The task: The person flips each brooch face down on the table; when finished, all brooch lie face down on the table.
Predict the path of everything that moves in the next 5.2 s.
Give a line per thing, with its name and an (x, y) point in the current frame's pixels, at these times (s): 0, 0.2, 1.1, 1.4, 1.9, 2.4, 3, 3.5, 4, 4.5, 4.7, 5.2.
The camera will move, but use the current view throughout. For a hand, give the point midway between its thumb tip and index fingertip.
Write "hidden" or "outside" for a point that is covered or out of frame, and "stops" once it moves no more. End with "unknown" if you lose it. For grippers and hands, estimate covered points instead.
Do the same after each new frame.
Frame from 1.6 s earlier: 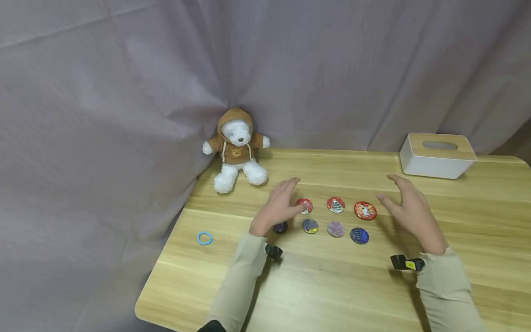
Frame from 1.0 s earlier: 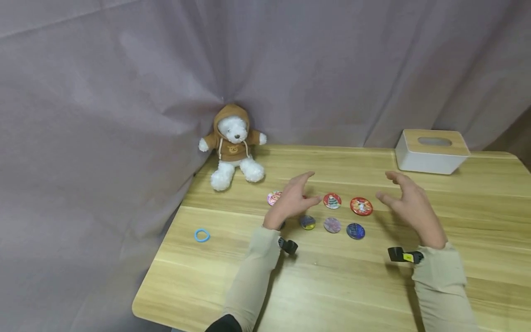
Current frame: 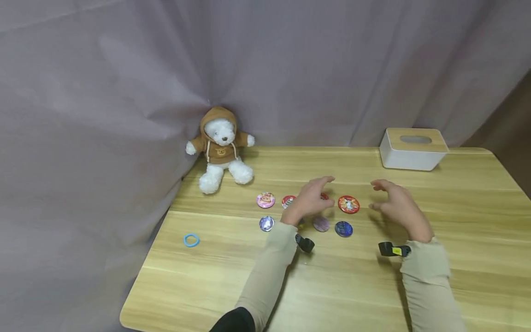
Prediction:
left hand: (343, 190) (347, 192) (350, 203) (350, 206) (348, 206) (348, 204) (349, 202) (348, 197) (349, 203) stops
right hand: (378, 193) (376, 195) (359, 207) (359, 207) (357, 205) (360, 201) (359, 196) (363, 195) (362, 201) stops

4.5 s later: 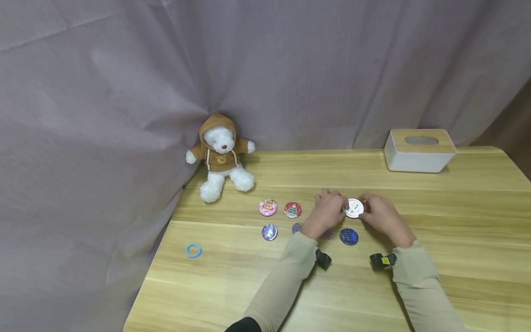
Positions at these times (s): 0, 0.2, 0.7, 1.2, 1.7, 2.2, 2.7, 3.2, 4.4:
left hand: (354, 210) (355, 211) (353, 209) (343, 201) (329, 202) (326, 206) (327, 208) (326, 210) (327, 204)
right hand: (366, 208) (365, 209) (366, 208) (362, 198) (344, 198) (337, 203) (337, 207) (335, 209) (338, 200)

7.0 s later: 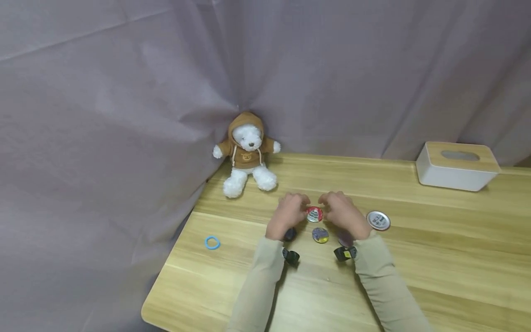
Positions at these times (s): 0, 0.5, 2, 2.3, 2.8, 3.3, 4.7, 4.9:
left hand: (316, 209) (315, 213) (320, 210) (319, 208) (320, 212) (317, 209) (292, 210) (292, 211)
right hand: (331, 210) (327, 215) (331, 208) (331, 207) (331, 212) (332, 211) (302, 211) (303, 211)

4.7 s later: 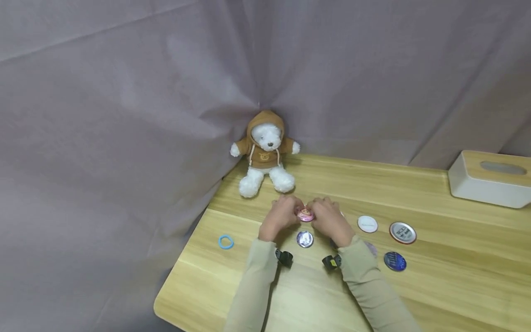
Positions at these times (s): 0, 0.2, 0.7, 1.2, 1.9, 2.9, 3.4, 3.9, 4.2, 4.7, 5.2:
left hand: (309, 215) (308, 216) (309, 210) (312, 204) (315, 206) (313, 212) (310, 210) (309, 220) (304, 227) (306, 237) (307, 234)
right hand: (320, 217) (321, 217) (320, 211) (323, 207) (326, 207) (325, 212) (324, 211) (323, 225) (319, 232) (320, 239) (317, 237)

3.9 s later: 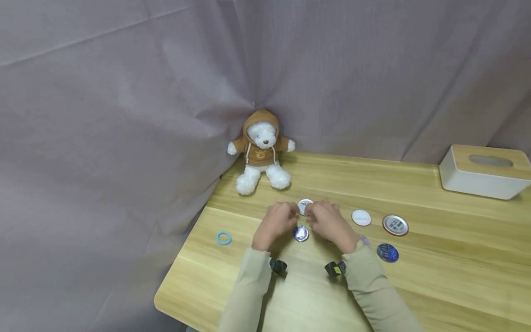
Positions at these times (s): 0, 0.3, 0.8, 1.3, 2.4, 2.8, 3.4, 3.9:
left hand: (305, 216) (300, 222) (302, 232) (303, 229) (305, 226) (306, 230) (316, 221) (334, 231)
right hand: (318, 219) (314, 227) (315, 234) (312, 232) (316, 227) (319, 231) (330, 223) (350, 232)

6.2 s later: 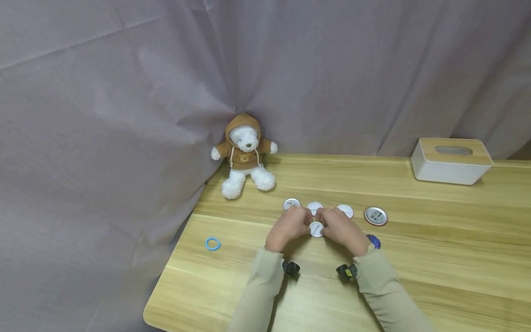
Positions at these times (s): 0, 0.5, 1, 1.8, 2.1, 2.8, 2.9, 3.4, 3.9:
left hand: (317, 226) (319, 227) (327, 221) (347, 232) (347, 236) (349, 229) (349, 229) (347, 228) (345, 234)
right hand: (330, 226) (331, 227) (338, 220) (364, 232) (361, 237) stops

